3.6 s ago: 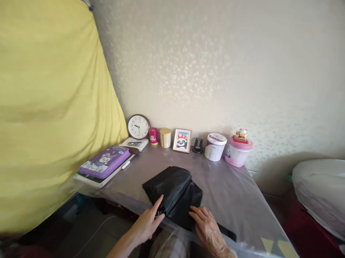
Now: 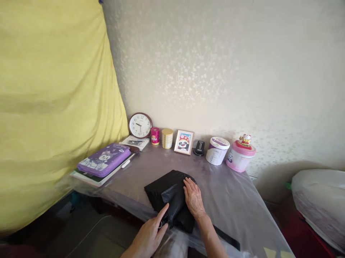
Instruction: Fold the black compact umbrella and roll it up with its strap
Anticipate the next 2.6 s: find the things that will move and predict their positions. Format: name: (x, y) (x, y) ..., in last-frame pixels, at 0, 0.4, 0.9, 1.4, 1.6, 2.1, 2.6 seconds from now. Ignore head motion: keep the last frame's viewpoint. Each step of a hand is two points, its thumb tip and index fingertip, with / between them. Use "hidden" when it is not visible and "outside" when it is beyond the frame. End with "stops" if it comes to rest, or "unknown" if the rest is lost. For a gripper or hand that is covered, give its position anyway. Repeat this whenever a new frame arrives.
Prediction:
right hand: (186, 187)/(183, 180) (186, 185)/(185, 178) (186, 184)/(186, 177) (186, 184)/(186, 177) (186, 184)/(186, 177) (169, 185)/(168, 178) (191, 198)/(192, 192)

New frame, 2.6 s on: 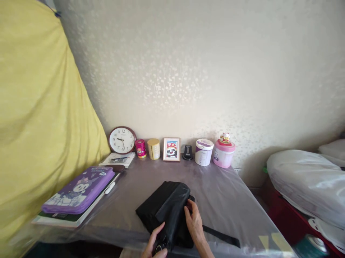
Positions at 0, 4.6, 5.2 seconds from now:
black compact umbrella: (170, 211) (213, 207) (198, 209)
right hand: (187, 207)/(187, 200) (222, 195)/(222, 186) (201, 196)/(202, 188)

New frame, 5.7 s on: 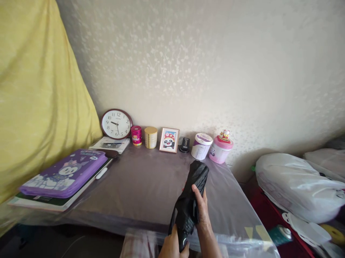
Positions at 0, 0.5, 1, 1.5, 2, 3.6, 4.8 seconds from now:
black compact umbrella: (190, 199) (191, 200) (200, 200) (202, 200) (197, 207) (192, 215) (174, 209)
left hand: (185, 242)/(180, 224) (184, 244)/(176, 222) (204, 229)/(190, 203) (203, 220)/(196, 204) (205, 228)/(203, 218) (191, 228)/(194, 233) (176, 220)/(177, 225)
right hand: (195, 186)/(196, 178) (198, 188)/(199, 181) (200, 192)/(203, 186) (202, 193)/(204, 188) (199, 194)/(201, 187) unknown

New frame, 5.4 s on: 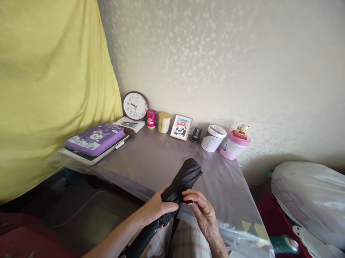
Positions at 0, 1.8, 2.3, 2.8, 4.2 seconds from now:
black compact umbrella: (176, 192) (183, 196) (181, 199) (177, 188) (172, 179)
right hand: (189, 202)/(185, 201) (203, 172)/(198, 170) (202, 172)/(193, 172) unknown

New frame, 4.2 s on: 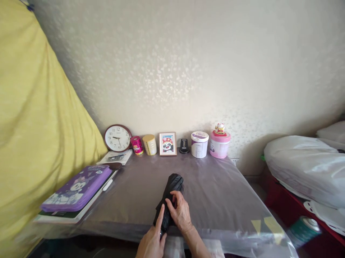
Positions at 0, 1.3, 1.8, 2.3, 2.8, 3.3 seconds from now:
black compact umbrella: (169, 202) (168, 203) (161, 203) (162, 201) (160, 198) (159, 198)
left hand: (162, 234)/(162, 208) (162, 233)/(159, 206) (157, 222)/(150, 205) (146, 228)/(154, 207) (137, 224)/(144, 201) (139, 223)/(142, 199)
right hand: (169, 199)/(170, 194) (189, 201)/(188, 202) (206, 197)/(201, 194) (208, 199)/(204, 197) stops

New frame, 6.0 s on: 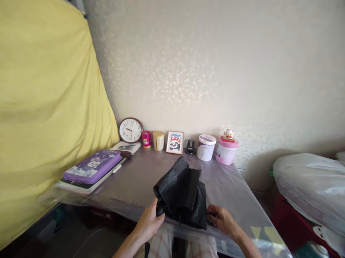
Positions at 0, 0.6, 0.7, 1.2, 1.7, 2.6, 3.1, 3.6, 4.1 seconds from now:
black compact umbrella: (180, 193) (183, 198) (181, 197) (180, 197) (180, 197) (180, 198) (182, 199) stops
left hand: (163, 212)/(162, 196) (164, 219)/(166, 202) (163, 220)/(167, 202) (163, 220)/(165, 196) (164, 221)/(166, 196) (164, 224)/(168, 203) (167, 224)/(172, 202) stops
right hand: (210, 216)/(209, 218) (207, 189)/(202, 186) (199, 187)/(191, 181) (193, 184)/(186, 184) (195, 185)/(188, 183) (171, 176)/(168, 178) (171, 179)/(169, 181) (187, 168)/(185, 168) (185, 169)/(184, 170)

